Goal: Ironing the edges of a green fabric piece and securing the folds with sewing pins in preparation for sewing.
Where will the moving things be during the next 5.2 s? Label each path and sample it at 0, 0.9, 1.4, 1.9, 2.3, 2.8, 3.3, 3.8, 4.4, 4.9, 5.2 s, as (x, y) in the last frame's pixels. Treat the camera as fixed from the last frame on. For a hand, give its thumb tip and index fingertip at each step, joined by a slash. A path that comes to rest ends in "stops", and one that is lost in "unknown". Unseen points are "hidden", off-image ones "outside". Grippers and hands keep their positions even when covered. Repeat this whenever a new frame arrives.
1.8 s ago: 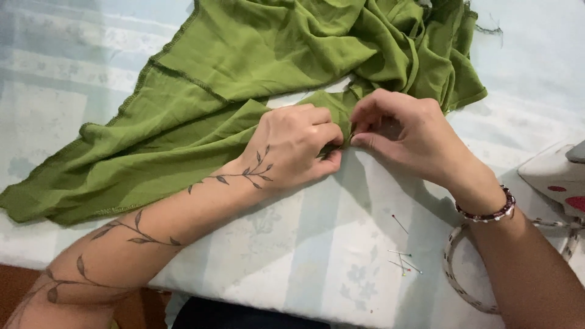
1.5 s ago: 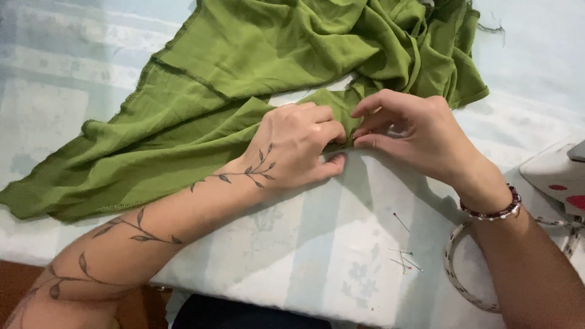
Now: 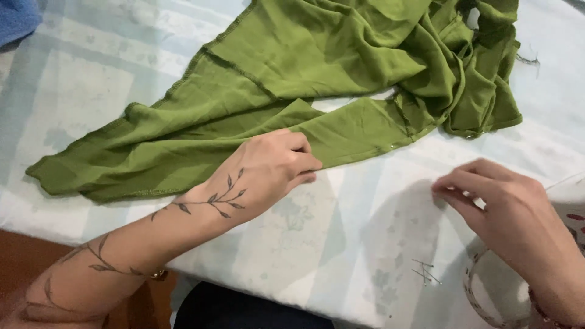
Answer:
green fabric piece: (309, 82) (306, 89) (309, 94) (308, 93) (306, 94) (305, 94) (305, 92) (300, 99) (307, 86) (299, 82) (301, 80)
sewing pin: (434, 191) (334, 166) (329, 168) (329, 168) (327, 170) (326, 171) (322, 169) stops
sewing pin: hidden hidden hidden hidden hidden hidden hidden hidden (428, 229) (287, 169) (294, 161)
left hand: (314, 177)/(312, 176) (299, 152)/(293, 180) (308, 150)/(304, 176) (311, 166)/(311, 164) (309, 165)/(310, 167) (312, 168)/(310, 164) (303, 166)/(304, 154) (234, 201)/(230, 189) (229, 177)/(224, 185) (231, 171)/(231, 183) (236, 170)/(241, 181)
right hand: (440, 195)/(435, 189) (344, 169)/(343, 167) (336, 169)/(335, 167) (341, 167)/(339, 165) (338, 168)/(334, 163) (336, 166)/(332, 163) (328, 180)/(328, 156) (442, 263)/(440, 243) (433, 236)/(430, 229) (294, 170)/(292, 171) (299, 162)/(296, 163)

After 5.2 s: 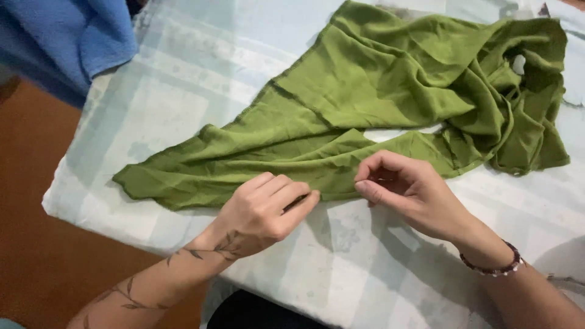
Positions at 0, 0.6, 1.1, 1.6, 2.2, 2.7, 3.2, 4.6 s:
green fabric piece: (375, 114) (374, 112) (373, 113) (377, 115) (379, 116) (349, 120) (346, 133) (305, 131)
sewing pin: (355, 185) (332, 196) (326, 197) (325, 199) (326, 203) hidden hidden hidden
left hand: (308, 189)/(309, 199) (303, 181)/(304, 194) (307, 182)/(310, 198) (309, 182)/(308, 197) (318, 190)/(318, 204) (255, 199)/(265, 202) (244, 216)/(256, 216) (231, 218)/(231, 229)
right hand: (359, 186)/(356, 186) (342, 198)/(339, 196) (337, 196)/(335, 193) (335, 198)/(335, 197) (331, 202)/(333, 182) (343, 200)/(333, 199) (461, 272)/(452, 248) (276, 229)/(274, 227)

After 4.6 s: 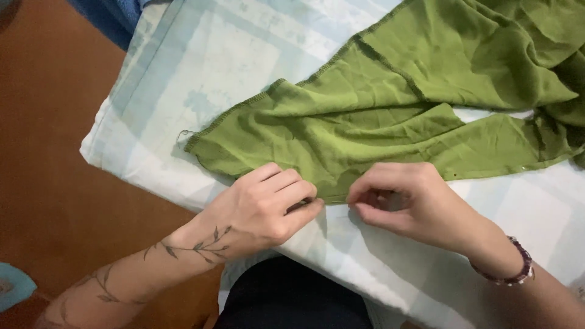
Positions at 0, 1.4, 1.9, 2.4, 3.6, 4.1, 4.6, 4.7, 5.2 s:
green fabric piece: (420, 101) (434, 99) (447, 93) (454, 94) (448, 94) (479, 108) (476, 123) (478, 125) (505, 82)
sewing pin: (340, 203) (342, 199) (343, 199) (347, 202) (337, 203) (522, 234) stops
left hand: (311, 192)/(311, 203) (325, 206)/(324, 202) (319, 187)/(310, 209) (345, 189)/(328, 204) (335, 201)/(329, 205) (308, 119)/(302, 107) (447, 74)/(430, 80) (489, 26)/(481, 24) (410, 45)/(417, 41)
right hand: (354, 208)/(353, 206) (362, 205)/(360, 204) (364, 206)/(363, 207) (363, 207)/(360, 208) (344, 212)/(354, 196) outside outside outside outside

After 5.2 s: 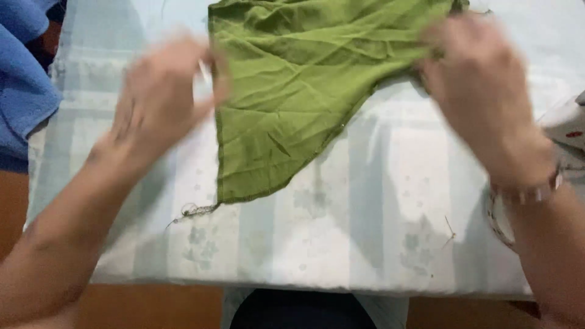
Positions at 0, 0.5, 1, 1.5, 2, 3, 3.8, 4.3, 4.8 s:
green fabric piece: (306, 69) (324, 69) (343, 103) (341, 117) (338, 109) (339, 112) (337, 117) stops
left hand: (219, 77)/(218, 73) (262, 193)/(260, 189) (310, 242)/(300, 239) (321, 248)/(305, 239) (350, 225)/(347, 216) (341, 225)/(342, 219) (309, 233)/(333, 230) (334, 236)/(328, 231) (327, 224)/(323, 229)
right hand: (420, 59)/(423, 35) (356, 108)/(351, 108) (420, 158)/(410, 156) (402, 209)/(403, 198) (380, 214)/(358, 202) (374, 209)/(361, 204) (374, 216)/(345, 215) (374, 216)/(347, 217) (361, 221)/(345, 216)

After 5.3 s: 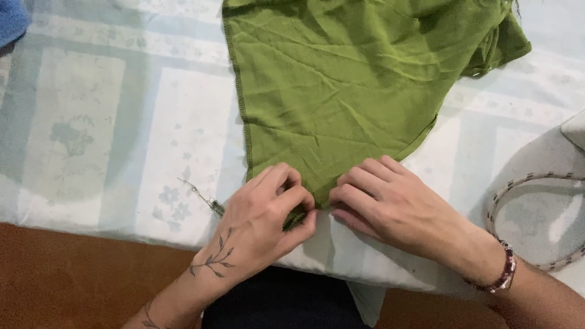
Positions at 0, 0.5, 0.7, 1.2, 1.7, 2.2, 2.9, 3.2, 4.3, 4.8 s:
green fabric piece: (343, 87) (342, 85) (341, 85) (344, 85) (341, 82) (344, 81) (341, 80) (341, 83) (340, 74) (335, 70)
white and pink iron: (575, 130) (575, 130) (575, 130) (575, 130) (575, 130) (575, 130) (575, 130) (575, 130) hidden (434, 247)
left hand: (313, 209)/(305, 208) (312, 200)/(296, 210) (308, 198)/(294, 208) (292, 200)/(329, 201) (297, 192)/(349, 191) (297, 193)/(348, 190) (298, 194)/(342, 193) (285, 192)/(343, 190) (287, 187)/(341, 191) (297, 200)/(335, 197)
right hand: (331, 211)/(339, 199) (327, 197)/(340, 193) (328, 197)/(343, 193) (351, 196)/(353, 196) (357, 185)/(356, 178) (391, 201)/(367, 179) (389, 205)/(350, 185) (390, 203)/(357, 179) unknown

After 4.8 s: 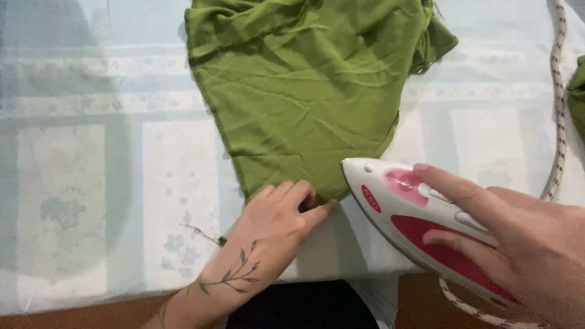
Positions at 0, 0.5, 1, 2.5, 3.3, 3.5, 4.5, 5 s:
green fabric piece: (306, 91) (301, 101) (303, 106) (290, 120) (294, 130) stops
white and pink iron: (430, 224) (400, 227) (378, 231) (348, 281) stops
left hand: (300, 214)/(333, 203) (290, 221)/(311, 220) (296, 236)/(299, 225) (246, 248)/(251, 248) (254, 241)/(249, 245) (255, 240)/(248, 242) (258, 243)/(245, 244) (258, 240)/(239, 256)
right hand: (434, 235)/(423, 166) (395, 242)/(388, 179) (378, 251)/(364, 185) (303, 210)/(293, 224) (301, 212)/(307, 224) (294, 213)/(303, 226) (297, 207)/(289, 218) (292, 205)/(288, 218)

